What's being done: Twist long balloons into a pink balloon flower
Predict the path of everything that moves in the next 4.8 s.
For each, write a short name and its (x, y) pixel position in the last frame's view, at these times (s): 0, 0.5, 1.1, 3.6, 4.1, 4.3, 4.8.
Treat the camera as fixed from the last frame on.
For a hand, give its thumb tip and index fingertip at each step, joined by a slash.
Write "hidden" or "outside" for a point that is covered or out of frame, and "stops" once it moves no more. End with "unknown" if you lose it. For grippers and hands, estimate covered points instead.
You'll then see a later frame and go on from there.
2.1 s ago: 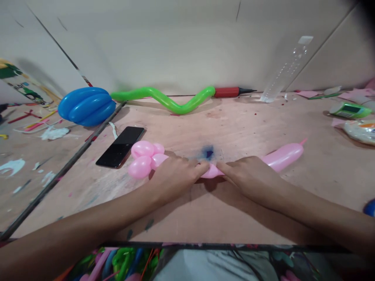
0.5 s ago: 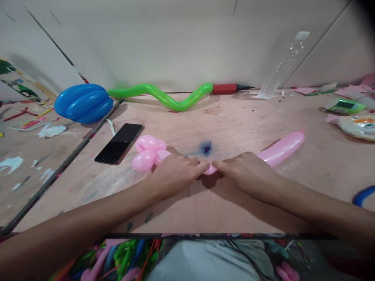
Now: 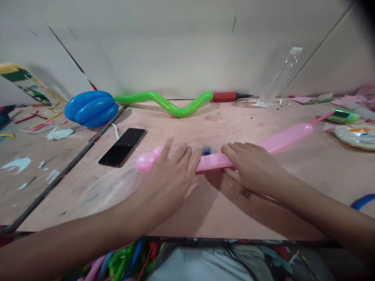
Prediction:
pink twisting balloon: (211, 162) (208, 169) (205, 161) (188, 160) (211, 156) (217, 155) (206, 157)
left hand: (200, 177)/(201, 154) (204, 186)/(198, 192) (205, 184)/(211, 175) (188, 102)/(202, 126) (211, 176)/(203, 132) (191, 172)/(200, 160) (217, 171)/(213, 123)
right hand: (228, 164)/(227, 161) (233, 150)/(221, 144) (216, 155)/(223, 151) (213, 161)/(206, 149) (221, 157)/(214, 150) (231, 159)/(222, 152) (223, 169)/(216, 154)

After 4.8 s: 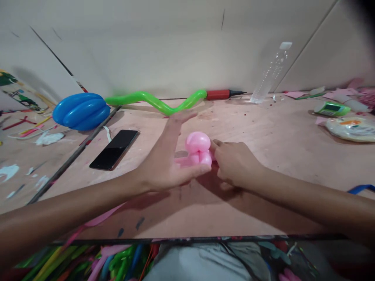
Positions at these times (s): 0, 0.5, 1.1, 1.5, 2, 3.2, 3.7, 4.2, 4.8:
pink twisting balloon: (198, 156) (197, 155) (191, 146) (200, 157) (200, 161) (210, 165) (211, 157) (198, 150) (197, 149)
left hand: (207, 170)/(201, 122) (204, 162)/(205, 134) (207, 155)/(195, 122) (205, 165)/(208, 136) (208, 169)/(213, 145) (212, 178)/(229, 163) (209, 172)/(226, 162) (209, 161)/(216, 143) (205, 161)/(214, 138)
right hand: (217, 168)/(209, 153) (213, 171)/(204, 143) (211, 156)/(198, 133) (220, 163)/(214, 159) (218, 166)/(213, 168) (221, 176)/(218, 180) (215, 159)/(214, 168) (211, 137)/(205, 147) (205, 152)/(213, 163)

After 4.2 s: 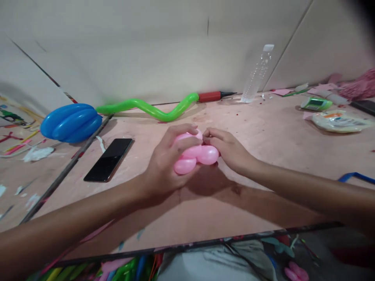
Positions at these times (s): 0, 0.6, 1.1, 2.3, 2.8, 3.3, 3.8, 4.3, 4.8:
pink twisting balloon: (193, 155) (192, 153) (193, 155) (192, 152) (179, 148) (184, 150) (194, 166) (192, 161) (195, 162)
left hand: (205, 164)/(209, 147) (201, 164)/(206, 142) (200, 163)/(210, 150) (202, 155)/(199, 133) (188, 149)/(174, 122) (196, 155)/(185, 128) (199, 173)/(208, 151) (199, 164)/(199, 141) (199, 168)/(203, 144)
right hand: (205, 140)/(200, 150) (200, 156)/(209, 166) (204, 147)/(204, 162) (205, 166)/(203, 144) (178, 190)/(177, 173) (196, 179)/(193, 156) (213, 173)/(201, 160) (219, 183)/(198, 150) (220, 171)/(206, 163)

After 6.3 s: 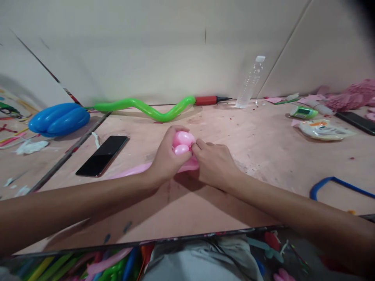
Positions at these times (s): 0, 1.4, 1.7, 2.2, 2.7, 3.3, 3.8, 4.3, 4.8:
pink twisting balloon: (185, 150) (181, 153) (181, 155) (180, 156) (181, 157) (182, 156) (185, 151) (186, 151) (188, 144)
left hand: (190, 151)/(189, 133) (185, 155)/(186, 135) (181, 161)/(191, 139) (188, 159)/(193, 142) (193, 150)/(193, 134) (184, 139)/(187, 135) (190, 150)/(179, 147) (193, 153)/(181, 151) (193, 148)/(194, 152)
right hand: (196, 164)/(194, 153) (205, 169)/(193, 151) (200, 172)/(197, 168) (192, 173)/(191, 173) (193, 169)/(190, 170) (193, 167)/(194, 166) (194, 167)/(193, 161) (200, 164)/(192, 155) (202, 150)/(198, 139)

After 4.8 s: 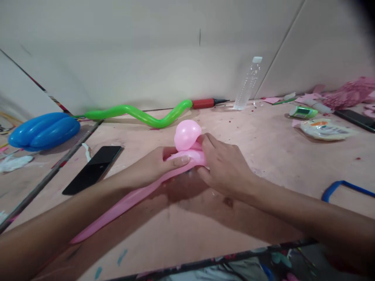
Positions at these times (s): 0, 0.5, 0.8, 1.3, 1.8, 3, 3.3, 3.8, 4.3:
pink twisting balloon: (187, 155) (192, 151) (192, 151) (191, 150) (190, 150) (191, 158) (190, 156) (192, 165) (189, 162)
left hand: (193, 161)/(194, 163) (198, 165)/(191, 166) (200, 163)/(195, 160) (196, 144)/(192, 136) (198, 162)/(195, 141) (206, 164)/(196, 145) (205, 154)/(194, 145) (211, 167)/(197, 153) (205, 159)/(192, 148)
right hand: (202, 160)/(197, 147) (206, 167)/(197, 146) (206, 163)/(199, 144) (203, 161)/(195, 143) (207, 169)/(198, 152) (205, 174)/(208, 176) (202, 174)/(206, 177) (206, 188)/(200, 195) (204, 182)/(193, 179)

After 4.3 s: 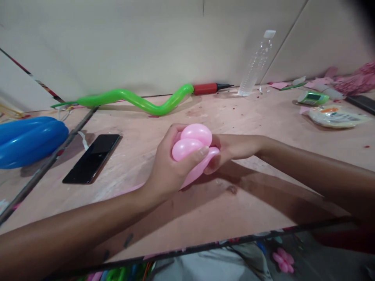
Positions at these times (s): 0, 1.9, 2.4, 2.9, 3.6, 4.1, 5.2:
pink twisting balloon: (193, 150) (215, 189) (227, 191) (205, 141) (183, 147) (187, 156) (181, 153)
left hand: (212, 146)/(196, 135) (235, 219)/(239, 177) (233, 222)/(232, 214) (212, 156)/(205, 150) (184, 171)/(177, 144) (192, 177)/(188, 143) (179, 160)/(176, 147)
right hand: (208, 170)/(197, 167) (204, 162)/(213, 159) (202, 159)/(208, 154) (209, 128)/(209, 132) (187, 161)/(181, 160) (186, 165)/(172, 156) (187, 145)/(193, 157)

